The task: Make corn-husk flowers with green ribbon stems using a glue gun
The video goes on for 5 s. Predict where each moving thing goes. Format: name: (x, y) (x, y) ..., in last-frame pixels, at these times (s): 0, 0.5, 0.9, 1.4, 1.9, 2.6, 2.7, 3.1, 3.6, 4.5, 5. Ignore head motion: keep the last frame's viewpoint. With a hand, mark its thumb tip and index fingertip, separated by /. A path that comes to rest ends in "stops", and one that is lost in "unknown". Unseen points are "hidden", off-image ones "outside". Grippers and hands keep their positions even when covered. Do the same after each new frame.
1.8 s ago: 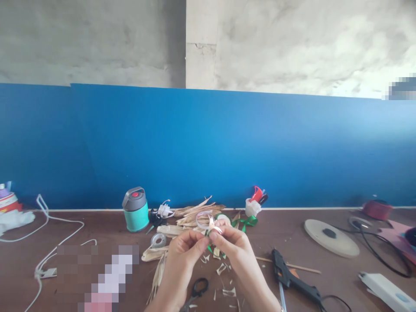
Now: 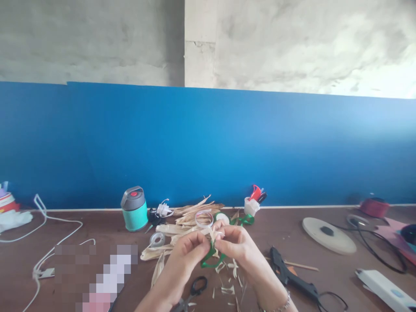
corn-husk flower: (214, 232) (213, 236) (212, 237) (212, 238) (211, 237) (209, 235) (209, 235) (207, 232) (204, 229) (202, 227) (200, 229)
green ribbon: (211, 256) (215, 274) (214, 276) (215, 274) (214, 274) (212, 287) (212, 287) (213, 288) (217, 282) (213, 281) (212, 280)
left hand: (213, 240)/(207, 254) (214, 242)/(208, 251) (212, 246)/(207, 254) (213, 247)/(208, 253) (211, 244)/(207, 252) (209, 242)/(206, 250) (209, 243)/(206, 249) (207, 239)/(203, 248) (204, 233)/(202, 243) (201, 235)/(202, 238) (204, 233)/(204, 237)
right hand: (214, 240)/(217, 249) (212, 243)/(217, 254) (215, 248)/(218, 257) (216, 249)/(218, 256) (214, 243)/(215, 256) (217, 244)/(219, 250) (216, 243)/(219, 250) (213, 253)/(212, 253) (204, 241)/(205, 248) (210, 238)/(206, 246) (212, 239)/(207, 249)

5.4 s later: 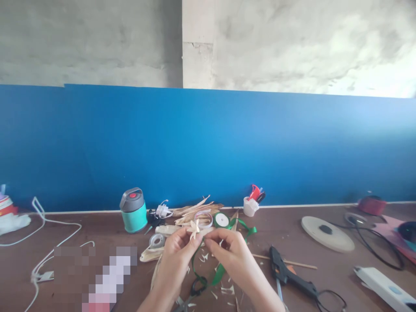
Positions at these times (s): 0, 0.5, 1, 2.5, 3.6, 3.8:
green ribbon: (217, 276) (206, 284) (208, 279) (198, 278) (203, 284) (202, 281)
left hand: (203, 232)/(204, 232) (202, 231)/(202, 239) (203, 233)/(203, 243) (205, 241)/(198, 253) (204, 234)/(197, 239) (202, 233)/(196, 239)
right hand: (207, 240)/(203, 247) (211, 239)/(207, 248) (205, 240)/(208, 251) (200, 252)/(207, 256) (195, 240)/(199, 249) (195, 239)/(199, 246)

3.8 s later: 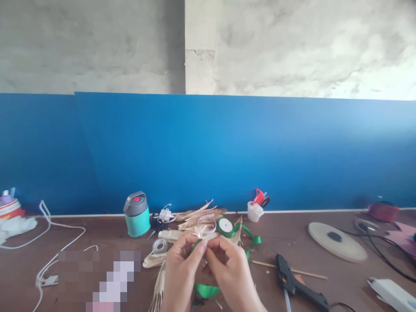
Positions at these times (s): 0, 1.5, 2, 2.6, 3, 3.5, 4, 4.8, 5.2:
corn-husk flower: (200, 236) (212, 246) (213, 241) (212, 242) (200, 232) stops
green ribbon: (207, 290) (204, 284) (217, 277) (217, 279) (206, 282) (207, 286) (207, 286) (209, 292) (206, 278)
left hand: (206, 239)/(200, 245) (211, 260)/(208, 267) (210, 255)/(209, 262) (210, 251)/(210, 256) (206, 239)/(200, 246) (208, 241)/(202, 247) (205, 242)/(200, 244) (206, 239)/(205, 239) (206, 239)/(206, 242)
right hand: (200, 245)/(203, 253) (210, 256)/(216, 260) (210, 246)/(216, 252) (208, 245)/(215, 250) (221, 243)/(218, 245) (211, 237)/(213, 242) (203, 247)/(203, 246) (210, 246)/(205, 247) (212, 246)/(206, 249)

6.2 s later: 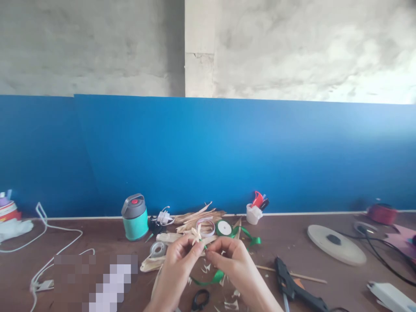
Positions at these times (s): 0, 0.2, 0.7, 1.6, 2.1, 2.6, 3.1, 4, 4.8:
corn-husk flower: (198, 236) (196, 238) (200, 238) (212, 248) (208, 244) (207, 244) (204, 246) (200, 245) (206, 237)
green ribbon: (214, 279) (214, 279) (215, 283) (219, 294) (216, 281) (221, 286) (214, 285) (212, 279) (220, 285)
left hand: (202, 241)/(204, 247) (204, 243)/(206, 247) (205, 245)/(206, 253) (214, 261)/(211, 262) (210, 254)/(209, 263) (212, 260)/(209, 259) (211, 261)/(200, 262) (209, 255)/(199, 262) (211, 246)/(206, 251)

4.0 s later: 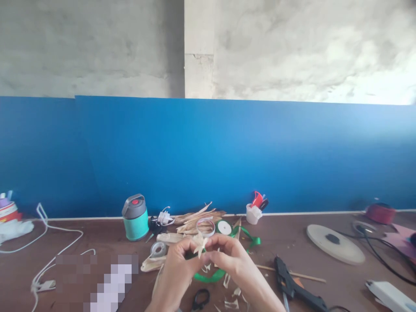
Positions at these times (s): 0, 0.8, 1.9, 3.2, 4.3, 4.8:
corn-husk flower: (200, 244) (206, 236) (208, 239) stops
green ribbon: (212, 277) (220, 283) (215, 290) (217, 292) (215, 273) (210, 268)
left hand: (209, 254)/(200, 261) (211, 245)/(206, 250) (210, 253)/(209, 247) (209, 257)/(202, 264) (205, 252)/(207, 254) (204, 253)/(204, 256)
right hand: (207, 254)/(206, 250) (204, 244)/(209, 251) (208, 243)/(213, 252) (205, 247)/(212, 252) (205, 251)/(209, 254) (206, 248)/(210, 251)

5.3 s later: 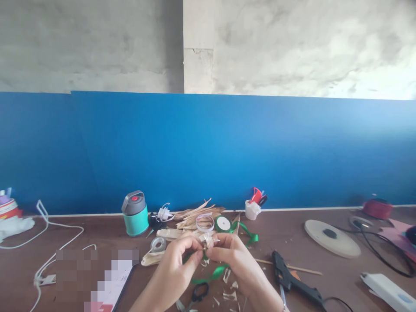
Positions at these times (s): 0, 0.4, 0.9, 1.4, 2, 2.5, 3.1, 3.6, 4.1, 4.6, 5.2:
corn-husk flower: (207, 241) (207, 246) (199, 234) (198, 231) (203, 237) (205, 236) (205, 238) (205, 237) (203, 241) (203, 239) (196, 235)
green ribbon: (213, 275) (209, 276) (205, 282) (206, 286) (214, 273) (214, 273) (212, 287) (212, 291) (213, 280) (212, 272) (216, 281)
left hand: (203, 249)/(205, 258) (207, 258)/(205, 262) (203, 239)/(202, 250) (204, 240)/(199, 250) (206, 248)/(204, 255) (201, 249)/(201, 254) (210, 252)/(206, 261) (208, 251)/(207, 256) (209, 255)/(202, 263) (209, 249)/(204, 262) (204, 241)/(197, 252)
right hand: (206, 252)/(209, 254) (205, 258)/(204, 255) (203, 244)/(205, 256) (201, 246)/(207, 256) (209, 244)/(209, 252) (207, 243)/(211, 252) (209, 250)/(212, 253) (204, 244)/(210, 250) (204, 252)/(208, 255) (203, 249)/(208, 252) (202, 244)/(208, 251)

